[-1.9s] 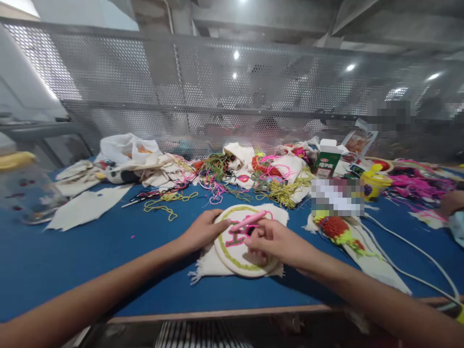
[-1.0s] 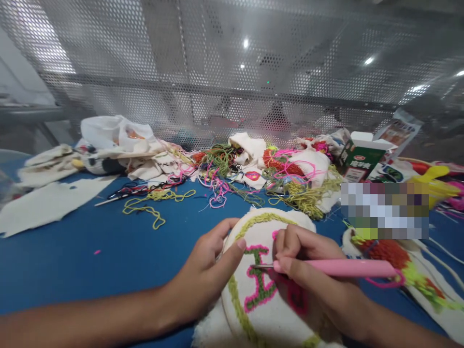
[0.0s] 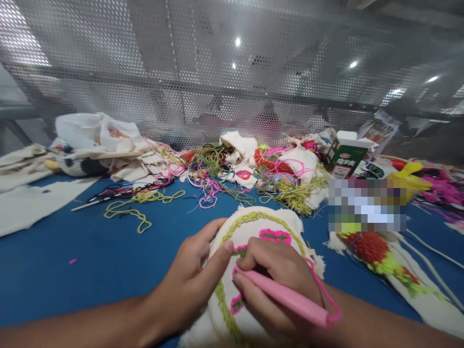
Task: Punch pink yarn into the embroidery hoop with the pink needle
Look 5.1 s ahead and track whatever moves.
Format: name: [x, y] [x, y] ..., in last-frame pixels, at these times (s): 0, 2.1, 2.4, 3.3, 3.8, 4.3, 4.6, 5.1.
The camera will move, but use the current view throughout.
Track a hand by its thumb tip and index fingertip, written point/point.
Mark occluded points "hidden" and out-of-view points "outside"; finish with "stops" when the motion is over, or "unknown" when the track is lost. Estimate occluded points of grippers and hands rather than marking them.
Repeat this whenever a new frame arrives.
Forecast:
embroidery hoop with white fabric: [261, 280] [258, 277] [258, 277] [270, 249] [262, 244] [264, 255] [264, 254] [264, 245]
pink punch needle: [281, 294] [270, 252] [270, 252] [268, 277] [279, 263] [295, 248] [307, 244] [316, 240]
left hand: [239, 243]/[247, 221] [238, 231]/[243, 225] [238, 228]/[245, 224] [247, 216]/[252, 205] [246, 229]/[247, 210] [245, 227]/[250, 204] [245, 225]/[252, 204] [245, 226]/[250, 208]
right hand: [240, 277]/[249, 284] [375, 215]/[367, 181] unknown

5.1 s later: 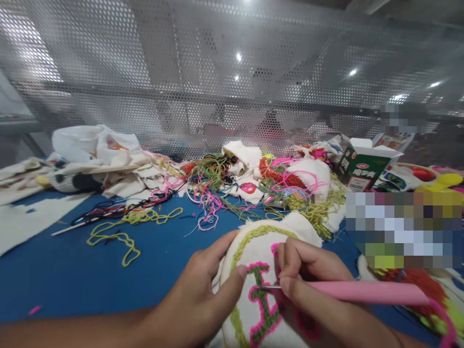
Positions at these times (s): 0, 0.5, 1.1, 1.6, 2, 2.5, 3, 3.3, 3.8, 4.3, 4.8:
embroidery hoop with white fabric: [279, 295] [275, 296] [273, 295] [285, 319] [278, 325] [278, 322] [280, 318] stops
pink punch needle: [352, 292] [308, 326] [327, 328] [312, 321] [305, 294] [305, 295] [315, 288] [328, 279] [329, 273] [334, 271] [349, 280]
right hand: [278, 273]/[302, 290] [257, 305]/[272, 310] [262, 302]/[281, 309] [259, 309]/[269, 312] [262, 301]/[264, 302] [261, 304]/[264, 305] [261, 297]/[270, 298] [263, 286]/[279, 294] [272, 278]/[289, 290] [280, 276]/[296, 285] [282, 279]/[300, 294]

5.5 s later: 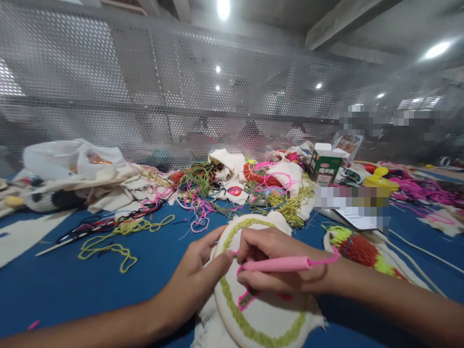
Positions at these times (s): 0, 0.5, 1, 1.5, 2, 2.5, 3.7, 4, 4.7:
embroidery hoop with white fabric: [261, 283] [279, 294] [274, 295] [269, 296] [271, 296] [271, 303] stops
pink punch needle: [277, 265] [313, 263] [316, 272] [315, 268] [331, 277] [317, 281] [312, 260] [312, 255] [314, 245]
left hand: [241, 251]/[249, 227] [231, 229]/[235, 225] unknown
right hand: [245, 280]/[248, 274] [267, 252]/[279, 266] [268, 264]/[275, 272] [271, 252]/[281, 266] [272, 251]/[284, 267] [266, 265]/[275, 278] [265, 267]/[277, 268] [266, 261]/[282, 264] [270, 254]/[288, 257]

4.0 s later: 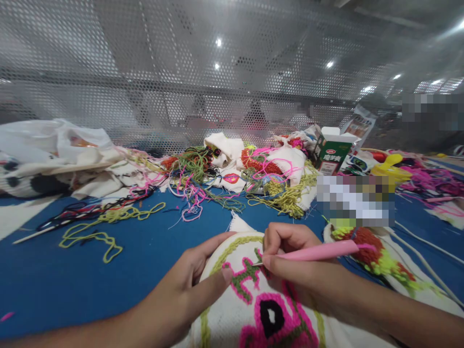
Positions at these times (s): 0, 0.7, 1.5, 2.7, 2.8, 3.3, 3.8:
pink punch needle: [314, 253] [317, 243] [314, 248] [296, 246] [292, 240] [289, 238] [276, 228]
right hand: [260, 258]/[278, 261] [265, 251]/[286, 253] [262, 260]/[278, 264] [251, 267]/[265, 263] [249, 266]/[264, 262] [246, 264]/[260, 261] [245, 260]/[255, 260]

